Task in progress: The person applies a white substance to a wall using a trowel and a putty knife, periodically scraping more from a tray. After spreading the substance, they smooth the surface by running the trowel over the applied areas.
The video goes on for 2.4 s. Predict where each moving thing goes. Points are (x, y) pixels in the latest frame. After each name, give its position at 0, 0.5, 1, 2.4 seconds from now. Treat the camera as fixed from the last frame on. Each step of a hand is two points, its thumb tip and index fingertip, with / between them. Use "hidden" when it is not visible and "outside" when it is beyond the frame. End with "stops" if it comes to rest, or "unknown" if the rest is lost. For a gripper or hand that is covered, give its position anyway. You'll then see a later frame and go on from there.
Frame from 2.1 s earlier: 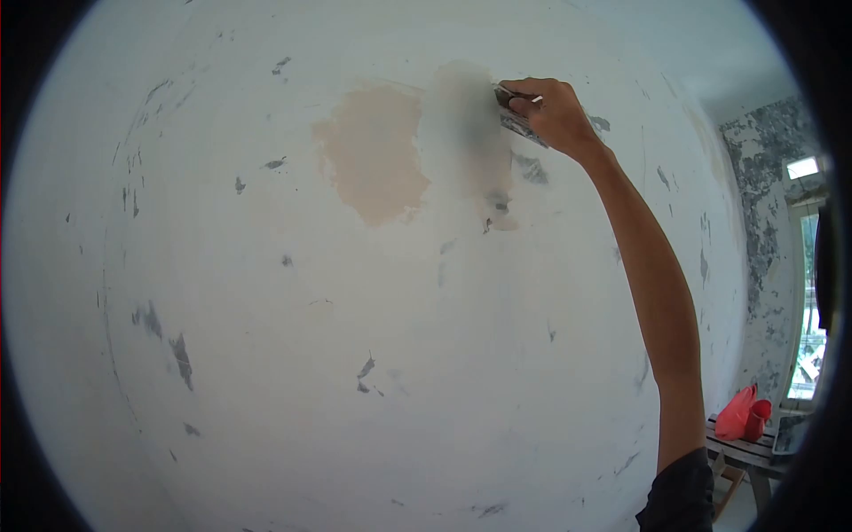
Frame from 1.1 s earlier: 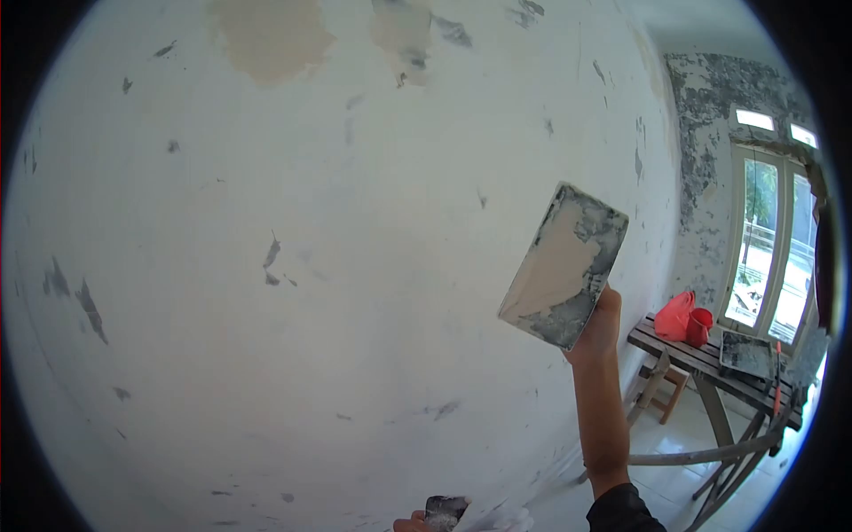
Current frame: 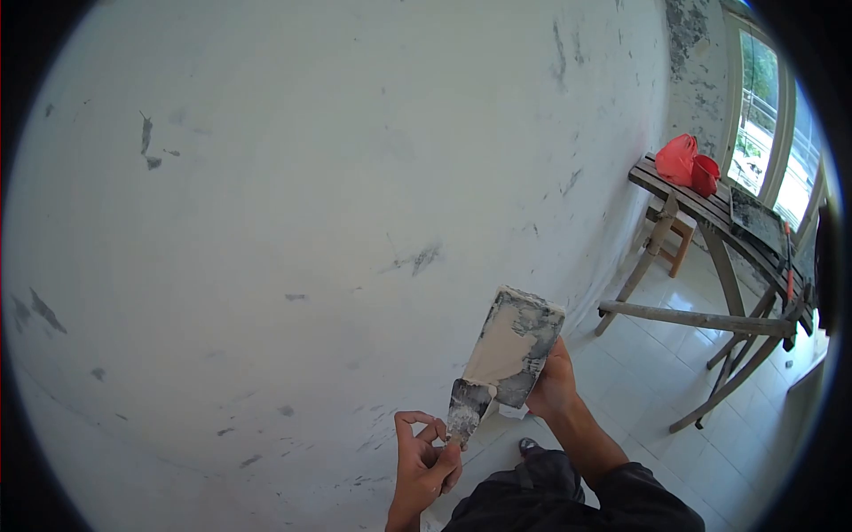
rectangular steel trowel: (514, 346) (518, 355) (527, 353) (541, 363)
putty knife: (463, 418) (476, 405) (489, 419) (490, 413)
left hand: (460, 442)/(427, 425) (471, 424)/(445, 405) (477, 443)/(447, 421) (481, 433)/(452, 418)
right hand: (522, 354)/(511, 328) (528, 355)/(514, 338) (533, 357)/(520, 341) (543, 368)/(535, 348)

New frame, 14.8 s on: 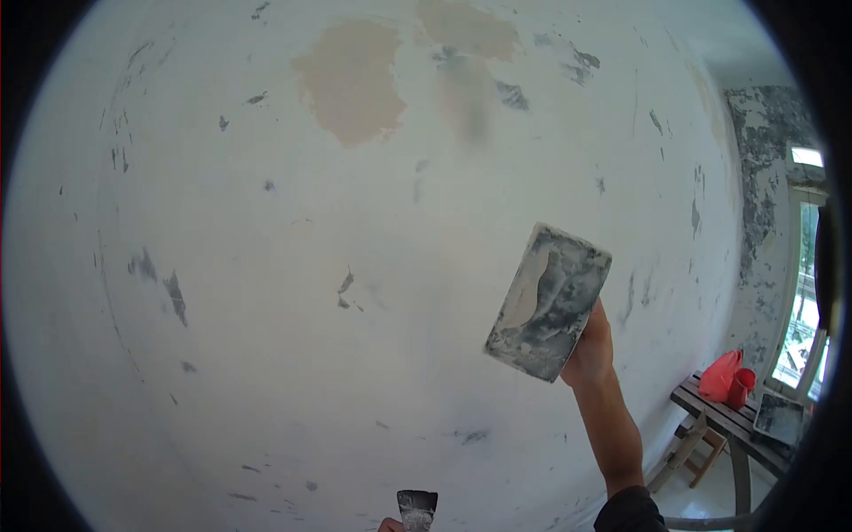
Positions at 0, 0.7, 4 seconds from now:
rectangular steel trowel: hidden (509, 496) (513, 382)
putty knife: hidden (474, 525) outside

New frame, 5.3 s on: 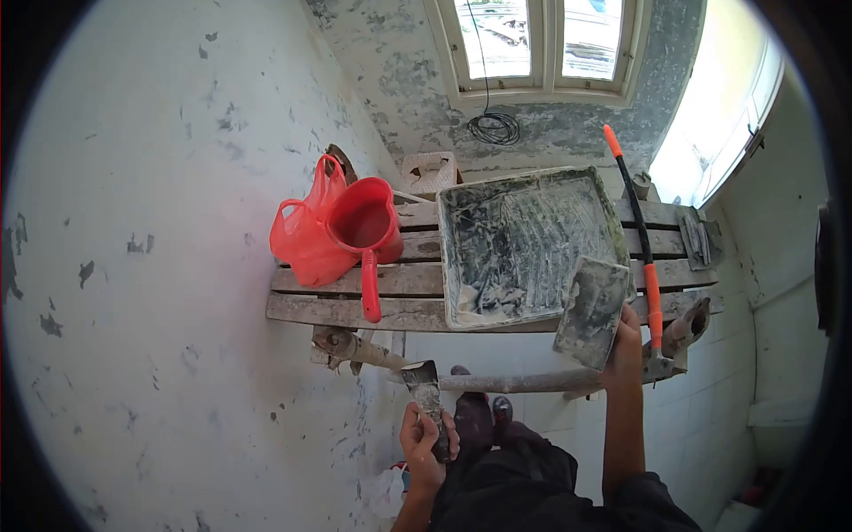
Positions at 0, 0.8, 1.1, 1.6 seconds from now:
rectangular steel trowel: (592, 313) (546, 218) stops
putty knife: (426, 399) (495, 233) (537, 264) (527, 279)
left hand: (427, 413)/(436, 412) (473, 249)/(470, 241) (523, 371)/(520, 373) (572, 391)/(554, 401)
right hand: (609, 307)/(593, 295) (519, 263)/(519, 252) (569, 248)/(564, 245) (560, 274)/(555, 268)

